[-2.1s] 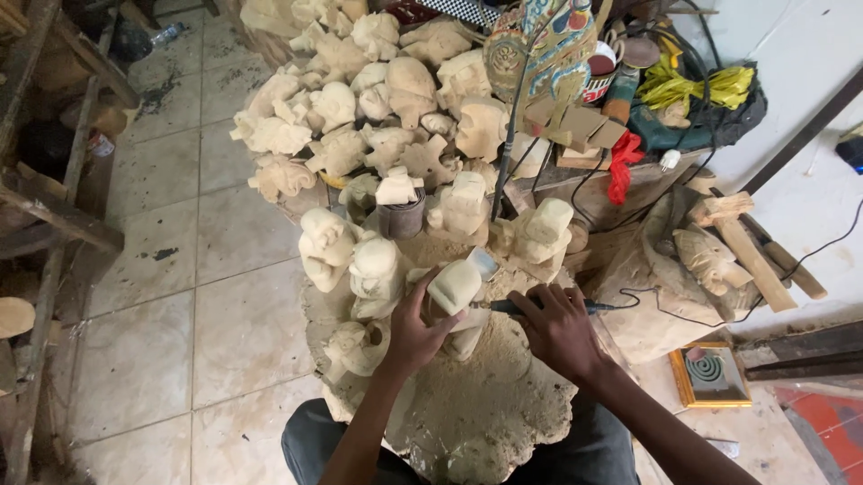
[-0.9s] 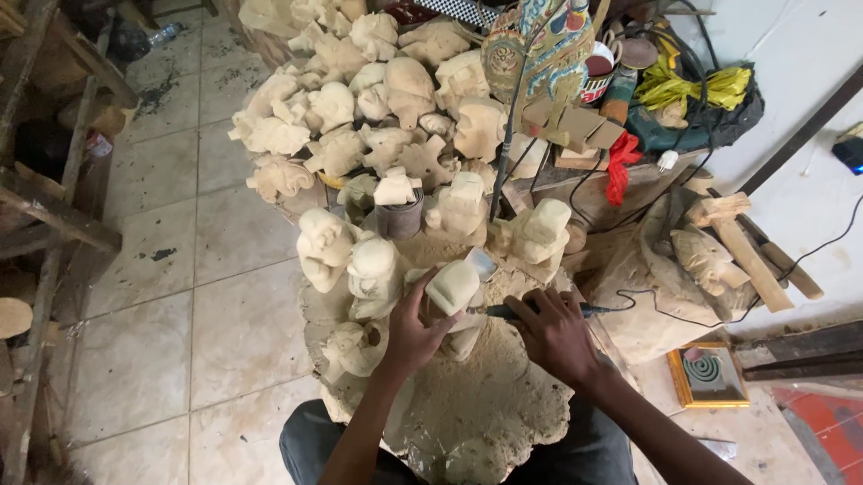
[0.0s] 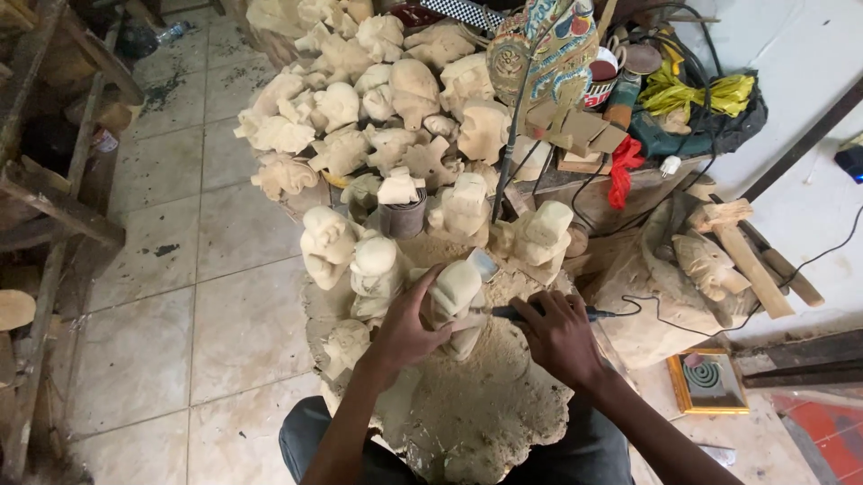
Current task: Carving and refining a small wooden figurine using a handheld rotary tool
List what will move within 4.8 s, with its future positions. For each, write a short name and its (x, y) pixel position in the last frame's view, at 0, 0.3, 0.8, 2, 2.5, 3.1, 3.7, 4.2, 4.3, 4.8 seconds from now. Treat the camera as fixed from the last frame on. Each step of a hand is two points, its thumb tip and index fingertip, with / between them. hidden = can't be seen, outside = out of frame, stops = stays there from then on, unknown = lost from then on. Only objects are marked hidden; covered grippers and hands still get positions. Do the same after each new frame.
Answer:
black corded rotary tool: (523, 313) (521, 314) (535, 312) (516, 336) (517, 324) (516, 324) (513, 331) stops
left hand: (455, 325)/(444, 262) (440, 315)/(464, 259) (439, 309)/(474, 259) (443, 309)/(469, 257) (445, 313)/(470, 256) (445, 315)/(469, 256) (449, 313)/(466, 252) (445, 309)/(464, 253) stops
right hand: (515, 322)/(511, 302) (514, 324)/(509, 305) (524, 320)/(523, 299) (509, 339)/(506, 331) (512, 326)/(507, 308) (508, 326)/(505, 308) (507, 335)/(505, 319) stops

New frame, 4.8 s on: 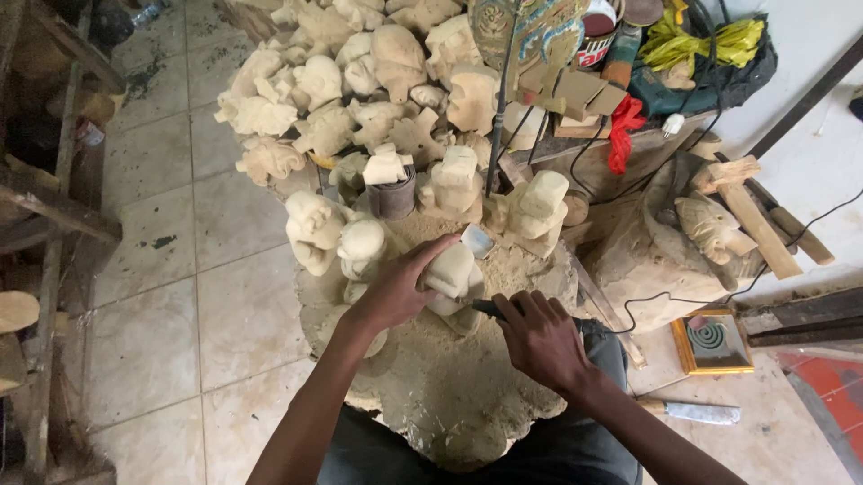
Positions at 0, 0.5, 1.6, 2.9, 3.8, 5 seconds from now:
right hand: (498, 317)/(495, 299) (501, 318)/(496, 300) (502, 319)/(497, 299) (502, 325)/(500, 313) (497, 317)/(489, 303) (491, 325)/(485, 314)

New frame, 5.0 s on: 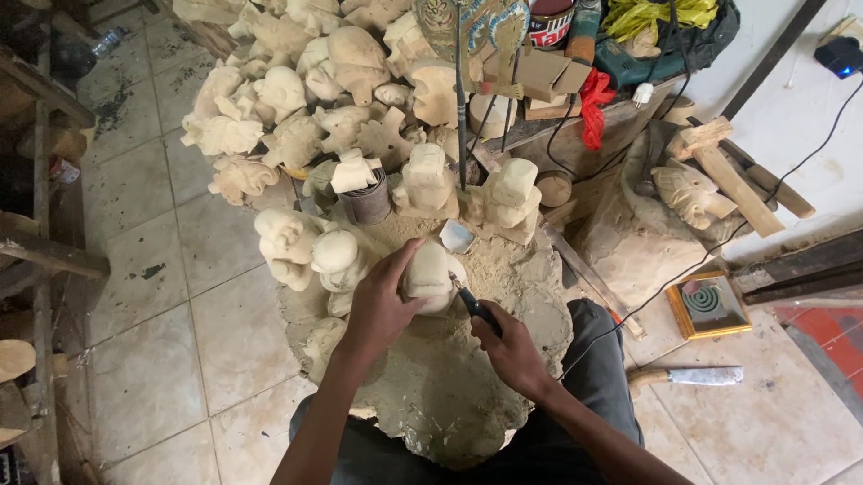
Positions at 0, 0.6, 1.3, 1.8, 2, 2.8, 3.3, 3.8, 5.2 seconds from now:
black corded rotary tool: (483, 314) (482, 313) (483, 314) (483, 315) (481, 315) (480, 318) (481, 321) (483, 324) (491, 277)
right hand: (474, 320)/(469, 310) (476, 322)/(469, 312) (480, 319)/(477, 305) (478, 317)/(476, 303) (476, 319)/(473, 305) (472, 327)/(469, 318) (473, 332)/(468, 326) (475, 333)/(472, 321) (485, 287)/(478, 268)

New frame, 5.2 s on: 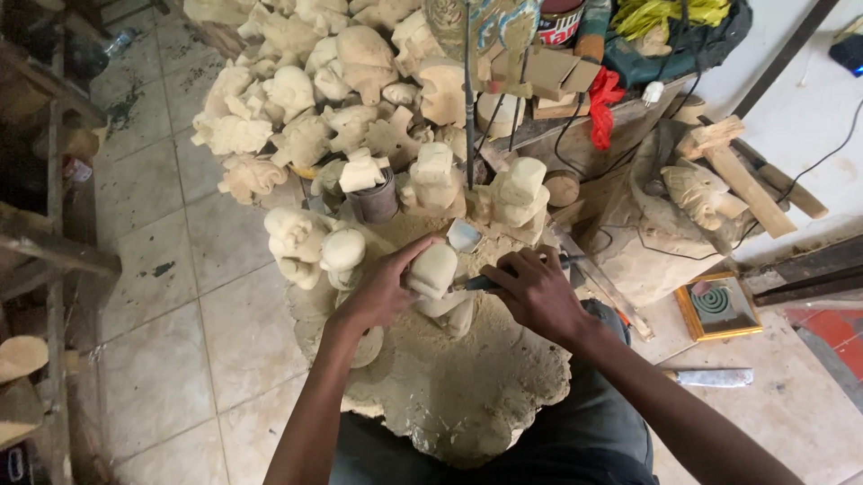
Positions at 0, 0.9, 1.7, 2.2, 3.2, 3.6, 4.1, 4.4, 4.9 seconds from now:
black corded rotary tool: (496, 280) (486, 261) (487, 260) (488, 262) (506, 246) (492, 258) (490, 266) stops
right hand: (491, 290)/(484, 271) (482, 274)/(476, 266) (483, 270)/(477, 263) (483, 270)/(478, 261) (498, 260)/(493, 251) (487, 271)/(483, 261) (482, 278)/(480, 269) (481, 282)/(481, 272) (485, 284)/(481, 273)

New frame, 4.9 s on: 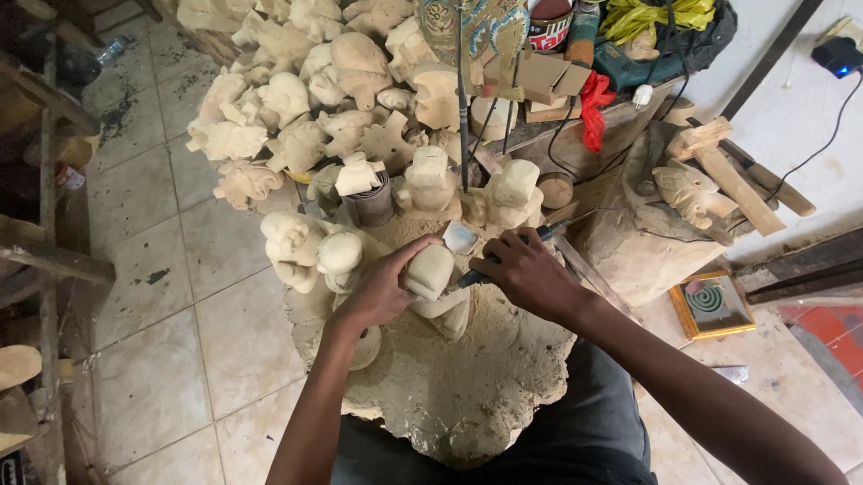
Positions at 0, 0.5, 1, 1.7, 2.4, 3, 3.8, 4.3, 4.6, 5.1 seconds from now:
black corded rotary tool: (491, 267) (494, 265) (499, 261) (492, 266) (495, 283) (497, 288) stops
right hand: (482, 282)/(479, 270) (487, 280)/(484, 269) (491, 277)/(485, 262) (484, 280)/(477, 266) (484, 296)/(477, 276) (485, 298)/(476, 274) (484, 305)/(475, 283) (482, 302)/(474, 281) (483, 298)/(472, 281) (485, 299)/(479, 287)

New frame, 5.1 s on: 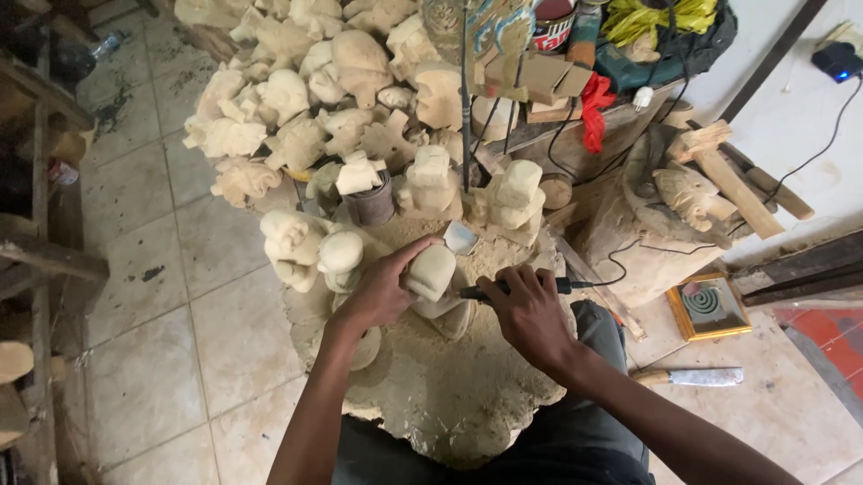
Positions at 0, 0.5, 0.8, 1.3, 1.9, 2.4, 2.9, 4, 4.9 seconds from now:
right hand: (489, 298)/(483, 286) (484, 305)/(481, 294) (483, 298)/(481, 288) (482, 298)/(475, 287) (492, 308)/(483, 291) (489, 301)/(480, 284) (488, 303)/(484, 291) (487, 307)/(484, 295) (502, 297)/(500, 276)

